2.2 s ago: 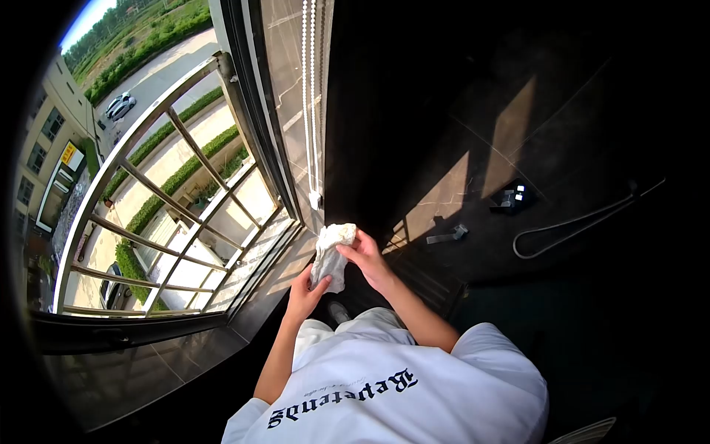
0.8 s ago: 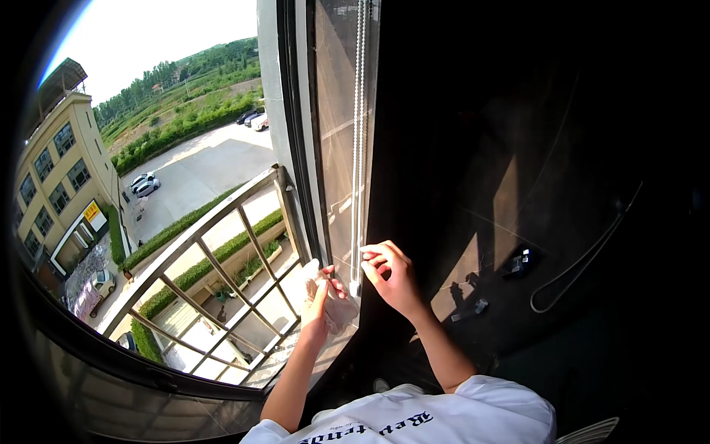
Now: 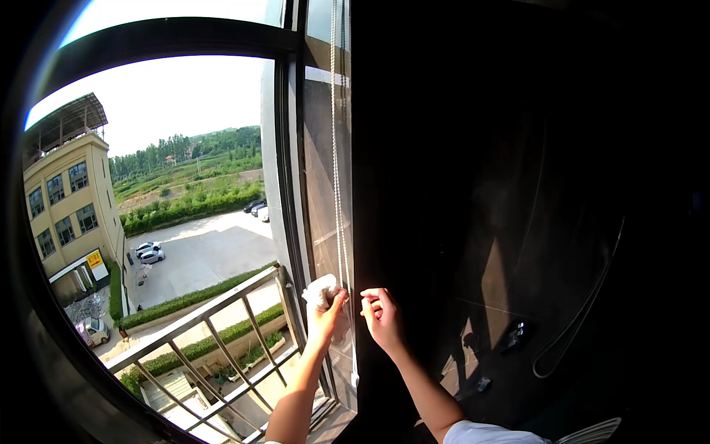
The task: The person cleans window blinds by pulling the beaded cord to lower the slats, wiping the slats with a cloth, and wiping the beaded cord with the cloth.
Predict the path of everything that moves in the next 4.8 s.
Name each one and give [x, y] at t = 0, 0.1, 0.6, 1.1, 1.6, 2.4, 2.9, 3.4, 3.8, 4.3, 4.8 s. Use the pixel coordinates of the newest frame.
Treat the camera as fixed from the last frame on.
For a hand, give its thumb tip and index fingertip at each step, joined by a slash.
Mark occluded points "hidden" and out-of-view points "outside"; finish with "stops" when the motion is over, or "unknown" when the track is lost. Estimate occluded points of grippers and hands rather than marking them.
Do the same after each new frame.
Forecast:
white cloth: [319, 291] [318, 294] [318, 305] [313, 306] [313, 302] [341, 314] [331, 339] [351, 387] [334, 387] [337, 342] [336, 357]
white beaded cord: [338, 194] [339, 182] [334, 154] [334, 154] [343, 154] [336, 150] [333, 160] [342, 174] [355, 174] [344, 165] [335, 160]
left hand: [342, 294]/[343, 292] [339, 299]/[339, 296] [336, 304]/[336, 302] [331, 306]/[330, 305] [333, 303]/[331, 300] [351, 325]/[345, 309] [340, 348]/[336, 338] [361, 381]/[358, 371] [349, 373]/[346, 365] [353, 347]/[352, 343] [353, 355]/[349, 347]
right hand: [364, 300]/[364, 296] [361, 301]/[362, 294] [344, 303]/[351, 290] [345, 295]/[345, 294] [352, 321]/[352, 324] [353, 370]/[354, 367] [362, 373]/[361, 369] [343, 318]/[338, 311] [364, 319]/[355, 329] [358, 371]/[357, 370] [375, 366]/[369, 358]

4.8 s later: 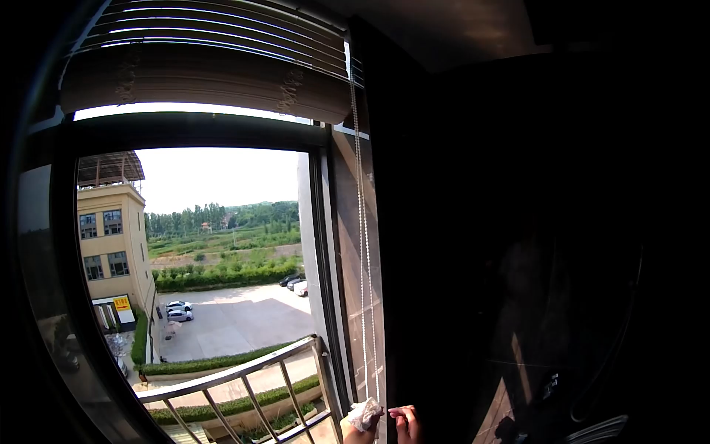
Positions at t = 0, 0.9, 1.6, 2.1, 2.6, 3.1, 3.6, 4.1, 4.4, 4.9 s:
white cloth: [365, 414] outside [368, 433] outside outside outside [358, 442] [368, 439] outside outside
white beaded cord: [365, 244] [382, 254] [370, 273] [378, 297] [377, 273] [375, 268] [378, 268] [379, 278] [371, 276] [386, 275]
slatted window blinds: [211, 53] [209, 77] [226, 109] [230, 123] [217, 122] [216, 119] [217, 130] [216, 141] [215, 144] [203, 160]
left hand: [381, 413]/[378, 406] [385, 438]/[383, 430] [386, 434]/[382, 426] outside/[384, 440] outside outside [376, 437]/[376, 430] [385, 439]/[384, 432] outside outside
right hand: [401, 420]/[396, 414] [397, 400]/[393, 404] outside [396, 418]/[388, 413] [382, 385]/[379, 380] [391, 395]/[390, 396] [387, 435]/[391, 435] outside outside [393, 423]/[383, 431]

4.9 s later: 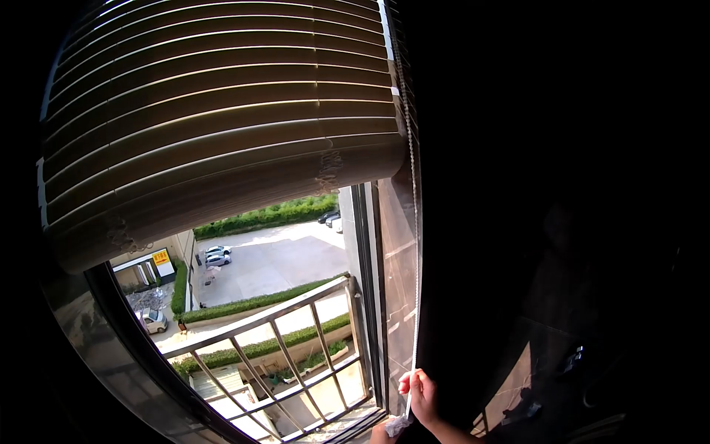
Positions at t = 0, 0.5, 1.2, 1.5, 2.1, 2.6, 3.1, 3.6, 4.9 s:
white cloth: [396, 425] [375, 414] [360, 400] [308, 408] [224, 234] [62, 196] [83, 209] [79, 211] [139, 192]
slatted window blinds: [227, 111] [234, 126] [207, 125] [207, 125] [207, 125] [210, 116] [214, 117] [216, 121] [215, 126]
left hand: [404, 420]/[403, 413] [392, 412]/[389, 404] [375, 399]/[370, 380] [314, 400]/[317, 384] [95, 288]/[112, 279] [73, 248]/[91, 243] [79, 245]/[91, 241] [83, 248]/[96, 240] [153, 244]/[117, 212]
right hand: [413, 374]/[402, 381] [414, 387]/[410, 393] [379, 422]/[381, 406] [321, 411]/[320, 394] [236, 203]/[244, 174] [58, 177]/[47, 154] [98, 222]/[81, 206] [91, 227]/[84, 218] [151, 224]/[134, 207]

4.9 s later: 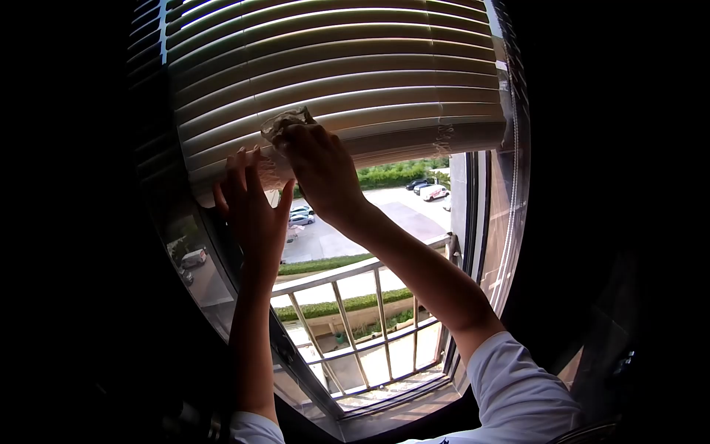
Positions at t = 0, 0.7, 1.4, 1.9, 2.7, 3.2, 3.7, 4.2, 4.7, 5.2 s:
white cloth: [285, 131] [351, 113] [371, 112] [479, 124] [487, 111] [465, 101] [456, 118] [354, 130] [417, 122] [399, 267]
slatted window blinds: [335, 84] [335, 88] [333, 87] [342, 86] [385, 73] [366, 81] [368, 99] [351, 102] [345, 107] [384, 107]
left hand: [289, 181]/[255, 150] [297, 181]/[268, 149] [295, 180]/[269, 150] [294, 179]/[266, 145] [288, 184]/[286, 143] [291, 187]/[292, 143] [295, 189]/[288, 148] [289, 189]/[280, 149] [291, 187]/[282, 149] [302, 188]/[285, 154]
right hand: [295, 161]/[279, 144] [355, 138]/[348, 123] [371, 131]/[366, 120] [496, 116]/[501, 104] [492, 117]/[493, 108] [471, 103]/[468, 95] [463, 127]/[461, 113] [352, 158]/[350, 144] [416, 133]/[412, 122] [395, 240]/[387, 231]

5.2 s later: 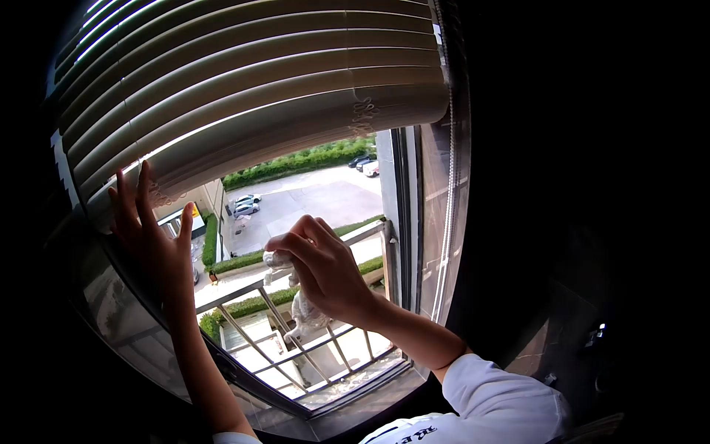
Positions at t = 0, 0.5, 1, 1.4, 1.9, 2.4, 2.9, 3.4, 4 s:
white cloth: [297, 291] [473, 248] [465, 241] [470, 245] [472, 261] [471, 259] [463, 261] [458, 248] [450, 298]
slatted window blinds: [253, 84] [349, 64] [349, 64] [349, 64] [342, 61] [330, 66] [313, 69] [300, 70] [288, 53]
left hand: [182, 202]/[147, 170] [406, 269]/[404, 255] [457, 233]/[451, 215] [457, 215]/[443, 199] [457, 220]/[456, 217] [453, 234]/[453, 229] [444, 240]/[446, 238] [433, 256]/[438, 250] [433, 296]/[435, 293]
right hand: [290, 256]/[275, 248] [464, 231]/[484, 220] [459, 228]/[470, 225] [460, 232]/[472, 228] [468, 232]/[473, 224] [462, 231]/[462, 226] [457, 233]/[462, 221] [444, 226]/[447, 227] [441, 276]/[443, 276]

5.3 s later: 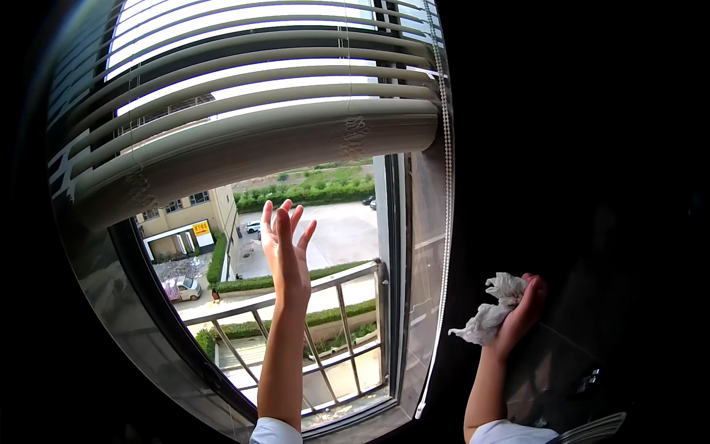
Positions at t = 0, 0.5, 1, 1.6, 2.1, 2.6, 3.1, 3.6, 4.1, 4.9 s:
white cloth: [493, 310] [291, 128] [279, 123] [304, 111] [273, 222] [218, 149] [194, 157] [171, 165] [149, 174] [385, 131]
slatted window blinds: [253, 93] [232, 94] [224, 97] [239, 91] [232, 104] [214, 110] [200, 102] [210, 98] [222, 101] [247, 101]
left hand: [281, 211]/[270, 204] [192, 161]/[185, 161] [194, 162]/[187, 161] [201, 159]/[194, 162] [198, 162]/[196, 160] [104, 198]/[113, 182] [119, 202]/[114, 186] [132, 196]/[127, 187] [119, 195]/[126, 189] [289, 139]/[274, 142]
right hand: [538, 282]/[527, 278] [267, 90]/[286, 88] [276, 142]/[268, 125] [308, 110]/[299, 98] [271, 205]/[259, 192] [225, 143]/[211, 126] [100, 178]/[90, 173] [105, 186]/[96, 180] [146, 153]/[125, 142] [382, 121]/[369, 110]

